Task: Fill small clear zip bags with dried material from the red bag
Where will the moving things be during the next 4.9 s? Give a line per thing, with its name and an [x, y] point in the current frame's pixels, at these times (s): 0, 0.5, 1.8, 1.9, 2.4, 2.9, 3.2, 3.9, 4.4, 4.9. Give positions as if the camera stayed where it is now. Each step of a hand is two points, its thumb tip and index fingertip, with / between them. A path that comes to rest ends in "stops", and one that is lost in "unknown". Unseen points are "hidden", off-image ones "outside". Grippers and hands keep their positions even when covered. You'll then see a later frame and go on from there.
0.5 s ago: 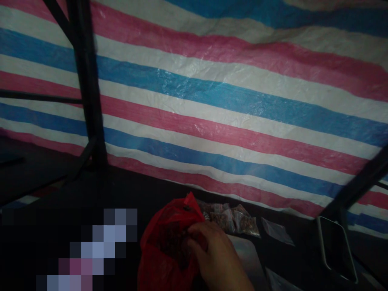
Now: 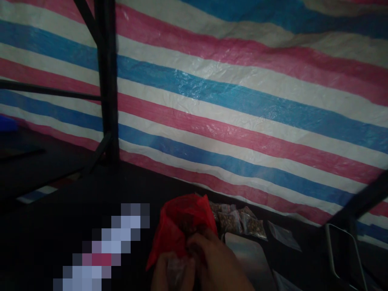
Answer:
small clear zip bag: hidden [164, 251] [152, 225] [159, 226] [181, 240] [188, 241] [193, 236] [164, 228] [166, 223] [161, 223]
red plastic bag: [182, 230] [189, 234] [190, 231] [190, 227] [197, 224] [197, 224] [197, 224] [197, 224] [187, 226] [186, 230]
small clear scoop cup: hidden hidden hidden hidden [207, 228] [204, 232] [204, 232] [203, 217] [198, 219] [190, 225]
right hand: [199, 255]/[184, 250] [208, 238]/[201, 230] [194, 233]/[189, 219] [197, 230]/[192, 220] [211, 231]/[204, 220] [210, 248]/[191, 229] [212, 244]/[193, 219] [212, 226]/[196, 206] [210, 232]/[199, 214] [200, 235]/[188, 221]

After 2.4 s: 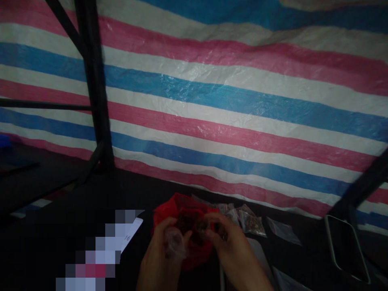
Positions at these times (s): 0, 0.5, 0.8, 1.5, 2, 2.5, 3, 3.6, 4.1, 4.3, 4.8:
small clear zip bag: [175, 243] [184, 244] [188, 239] [158, 233] [162, 227] [155, 228] [160, 229] [168, 234] [158, 238] [172, 253] [154, 237]
red plastic bag: [185, 229] [185, 229] [185, 229] [185, 229] [180, 229] [180, 233] [183, 237] [183, 237] [183, 237] [185, 233] [183, 233]
small clear scoop cup: [202, 229] [197, 234] [197, 233] [197, 218] [195, 221] [186, 228] [189, 224] [193, 232] [196, 239] [194, 241] [188, 240]
left hand: [187, 231]/[173, 224] [189, 246]/[185, 224] [191, 240]/[194, 223] [169, 225]/[172, 221] [165, 235]/[163, 220] [169, 227]/[164, 222] [176, 222]/[170, 214] [177, 225]/[176, 217] [167, 226]/[166, 224] [175, 246]/[170, 238] [173, 242]/[166, 227]
right hand: [205, 232]/[199, 221] [204, 250]/[184, 231] [206, 245]/[186, 222] [206, 227]/[190, 208] [207, 233]/[196, 216] [197, 237]/[184, 224] [196, 233]/[187, 220] [185, 234]/[162, 224] [210, 246]/[191, 234] [208, 252]/[190, 238] [196, 255]/[185, 237]

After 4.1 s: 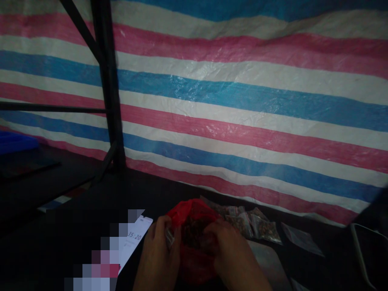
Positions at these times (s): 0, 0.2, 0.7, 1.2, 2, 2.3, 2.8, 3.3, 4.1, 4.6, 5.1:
small clear zip bag: [169, 238] [183, 254] [164, 237] [171, 239] [182, 246] [177, 243] [176, 243] [171, 244] [158, 240] [166, 232] [165, 233]
small clear scoop cup: [207, 241] [205, 243] [198, 242] [199, 235] [191, 234] [187, 234] [190, 231] [203, 236] [207, 242] [200, 229] [199, 226]
left hand: [178, 226]/[176, 225] [186, 247]/[180, 239] [184, 243]/[176, 227] [190, 235]/[181, 224] [198, 239]/[195, 231] [189, 236]/[188, 230] [196, 233]/[192, 229] [185, 232]/[171, 231] [177, 236]/[171, 230] [182, 229]/[176, 219] [180, 235]/[177, 219]
right hand: [222, 250]/[201, 236] [219, 255]/[201, 240] [208, 258]/[195, 239] [206, 248]/[197, 232] [197, 249]/[177, 252] [199, 239]/[177, 230] [200, 236]/[180, 226] [218, 247]/[199, 232] [218, 260]/[204, 230] [211, 243]/[199, 225] [205, 238]/[196, 225]

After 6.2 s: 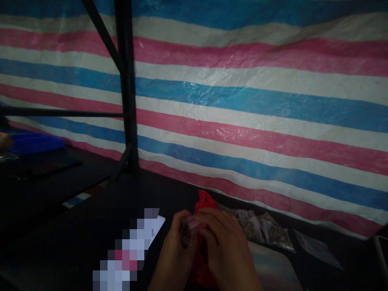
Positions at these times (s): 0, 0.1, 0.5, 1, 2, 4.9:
small clear zip bag: [186, 234] [186, 233] [180, 234] [182, 235] [187, 235] [237, 256]
red plastic bag: [204, 230] [204, 230] [203, 237] [204, 238] [207, 236] [207, 236]
small clear scoop cup: [195, 224] [203, 220] [210, 233] [211, 234] [204, 228] hidden
left hand: [199, 228]/[193, 217] [198, 227]/[192, 216] [191, 227]/[186, 218] [191, 226]/[191, 218] [201, 225]/[192, 214] [230, 251]/[233, 256]
right hand: [209, 227]/[191, 221] [215, 225]/[200, 217] [225, 244]/[209, 229] [225, 247]/[212, 231] [212, 239]/[206, 227] [235, 229]/[231, 220]

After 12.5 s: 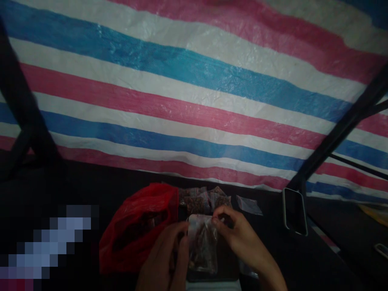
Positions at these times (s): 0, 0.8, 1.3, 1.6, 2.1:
small clear zip bag: [203, 244] [184, 233] [182, 231] [180, 228] [179, 228]
left hand: [184, 235]/[189, 226] [176, 216]/[178, 213] [174, 219]/[178, 219] [175, 219]/[179, 219] [171, 219]/[176, 217]
right hand: [212, 218]/[212, 224] [187, 216]/[194, 208] [182, 217]/[187, 210] [180, 212]/[183, 200] [177, 210]/[182, 205]

